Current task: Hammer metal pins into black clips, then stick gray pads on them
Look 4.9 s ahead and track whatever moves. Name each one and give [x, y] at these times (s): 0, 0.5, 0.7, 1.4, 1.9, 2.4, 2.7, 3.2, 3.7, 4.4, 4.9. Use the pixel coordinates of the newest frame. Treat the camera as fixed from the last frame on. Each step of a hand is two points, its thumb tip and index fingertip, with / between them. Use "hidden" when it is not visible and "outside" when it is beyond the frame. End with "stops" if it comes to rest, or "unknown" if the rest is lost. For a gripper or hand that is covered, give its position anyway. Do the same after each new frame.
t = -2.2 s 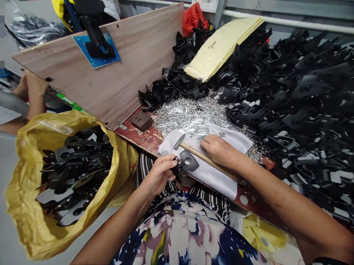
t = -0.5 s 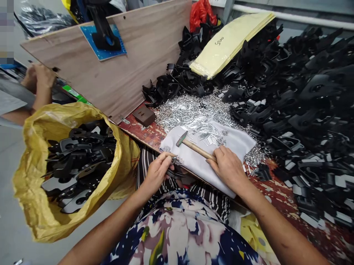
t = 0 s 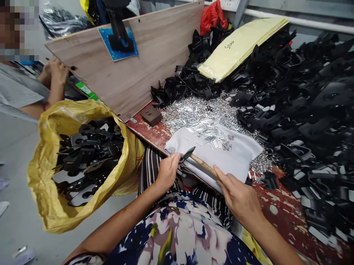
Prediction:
wooden-handled hammer: [213, 172] [214, 161] [218, 158] stops
black plastic clip with hole: [184, 170] [182, 164] [194, 170] hidden hidden hidden hidden hidden hidden hidden hidden
black plastic clip with hole: hidden hidden hidden hidden [183, 134] [188, 139] [188, 139] [210, 141] [207, 149] [196, 149] [192, 150]
left hand: [179, 154]/[185, 160] [177, 150]/[180, 152] [182, 147]/[186, 146] [183, 143]/[185, 148] [186, 142]/[184, 142] [185, 143]/[185, 151] [185, 141]/[179, 151] [209, 143]/[208, 147] [207, 153]/[207, 158] [196, 152]/[195, 156] [191, 154]/[182, 161]
right hand: [226, 182]/[219, 166] [218, 170]/[213, 158] [195, 174]/[191, 161] [210, 91]/[209, 84] [188, 141]/[182, 135] [224, 89]/[226, 86] [225, 90]/[226, 89] [217, 140]/[209, 138] [209, 155]/[200, 147] [203, 139]/[200, 140] [209, 146]/[203, 145]

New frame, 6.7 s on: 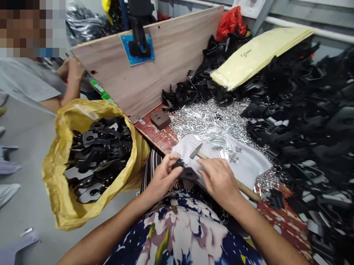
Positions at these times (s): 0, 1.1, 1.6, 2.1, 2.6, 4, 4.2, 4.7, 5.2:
wooden-handled hammer: [224, 174] [217, 170] [221, 169] stops
black plastic clip with hole: [186, 169] [184, 171] [232, 138] hidden hidden hidden hidden hidden hidden
black plastic clip with hole: hidden hidden hidden hidden [197, 161] [219, 179] [214, 172] [220, 176] [213, 171]
left hand: [184, 167]/[180, 161] [180, 157]/[183, 156] [195, 153]/[196, 153] [196, 154]/[195, 157] [197, 148]/[198, 147] [216, 170]/[212, 171] [209, 166]/[207, 166] [216, 174]/[211, 176] [209, 167]/[209, 168]
right hand: [205, 167]/[203, 166] [216, 175]/[211, 161] [243, 144]/[239, 150] [195, 103]/[189, 103] [214, 158]/[202, 162] [264, 137]/[261, 128] [274, 133]/[269, 127] [251, 151]/[244, 147] [250, 177]/[245, 171]

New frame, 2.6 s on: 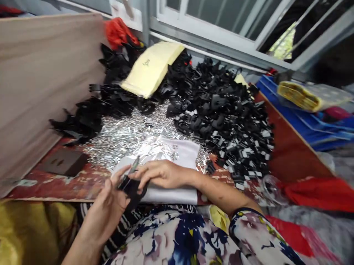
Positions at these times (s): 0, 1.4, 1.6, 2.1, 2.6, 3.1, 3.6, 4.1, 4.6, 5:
black plastic clip with hole: [132, 189] [161, 189] [156, 186] [161, 186] [154, 186] [168, 183] [172, 180] [156, 178] [159, 184] [154, 183]
small black clip lever: hidden hidden hidden hidden [183, 164] [186, 157] [171, 183] [155, 183] [156, 189] [147, 191]
left hand: [122, 178]/[132, 170] [153, 186]/[154, 185] [146, 186]/[150, 183] [155, 189]/[155, 191] [146, 187]/[151, 184] [166, 188]/[166, 188] [174, 185]/[176, 185] [157, 186]/[157, 187] [158, 189]/[157, 193] [152, 187]/[147, 199]
right hand: [149, 174]/[139, 186] [184, 130]/[180, 124] [189, 124]/[184, 120] [183, 143]/[178, 142] [190, 164]/[186, 162] [188, 161]/[184, 159] [176, 177]/[164, 175] [179, 152]/[176, 156] [172, 157]/[170, 159] [165, 166]/[162, 168]

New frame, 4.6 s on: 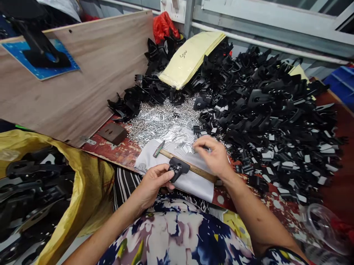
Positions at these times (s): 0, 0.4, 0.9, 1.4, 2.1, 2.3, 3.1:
wooden-handled hammer: [186, 165] [186, 165] [186, 165] [186, 165] [186, 165] [184, 163] [179, 175]
black plastic clip with hole: [178, 169] [173, 167] [163, 165] [159, 163] [148, 171] [144, 179] [153, 183]
small black clip lever: [175, 172] [167, 172] [157, 171] [155, 171] [144, 172] hidden hidden
left hand: [177, 173]/[174, 176] [171, 170]/[165, 179] [155, 165]/[156, 171] [154, 160]/[158, 164] [150, 176]/[142, 169] [138, 172]/[142, 169] [146, 167]/[152, 175]
right hand: [194, 147]/[192, 150] [185, 156]/[182, 156] [191, 141]/[188, 143] [163, 165]/[157, 169] [161, 172]/[154, 170] [183, 167]/[186, 165] [194, 185]/[183, 171]

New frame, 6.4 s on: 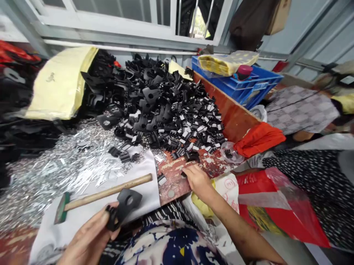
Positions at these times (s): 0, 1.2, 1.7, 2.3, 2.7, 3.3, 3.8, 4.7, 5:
black plastic clip with hole: hidden [98, 220] [100, 226] [102, 227] [99, 227] [92, 226] [97, 221] [54, 236] [60, 238]
small black clip lever: [184, 174] [94, 231] [96, 237] [100, 237] [96, 237] [90, 235] [99, 234] [49, 252] [56, 253]
small black clip lever: [114, 152] [114, 152] [114, 152] [118, 149] [101, 183] stops
right hand: [188, 175]/[182, 171] [138, 173]/[129, 176] [146, 157]/[144, 160] [114, 154]/[109, 157] [122, 143]/[121, 145] [128, 158]/[130, 161] [108, 226]/[114, 223] [63, 231]/[62, 235] [56, 236]/[60, 241]

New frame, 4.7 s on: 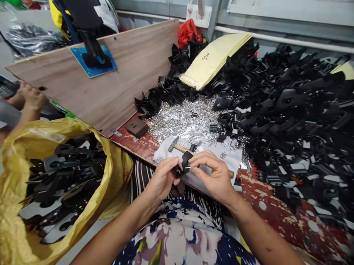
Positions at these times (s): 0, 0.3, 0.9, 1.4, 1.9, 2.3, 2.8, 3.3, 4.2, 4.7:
wooden-handled hammer: [200, 158] [200, 158] [200, 158] [199, 159] [200, 171] [199, 174] [202, 163] [202, 163] [202, 163] hidden
black plastic clip with hole: [184, 164] [185, 168] [181, 169] [165, 178] [171, 175] [170, 180] [177, 174] hidden hidden hidden
black plastic clip with hole: hidden hidden hidden hidden hidden hidden hidden hidden [199, 115] [183, 137]
thin metal pin: [188, 168] [183, 168] [177, 176] hidden hidden hidden hidden hidden hidden hidden
left hand: [180, 158]/[181, 167] [181, 161]/[182, 168] [180, 167]/[178, 174] [158, 169]/[162, 168] [164, 162]/[170, 172] [164, 162]/[169, 170] [167, 159]/[173, 155] [174, 157]/[177, 158] [178, 147]/[176, 140] [186, 149]/[186, 148]
right hand: [192, 167]/[192, 169] [186, 166]/[186, 171] [181, 174]/[181, 183] [203, 162]/[207, 162] [216, 183]/[206, 168] [207, 182]/[199, 168] [185, 181]/[178, 176] [191, 111]/[188, 108] [198, 126]/[197, 126] [189, 140]/[185, 143]

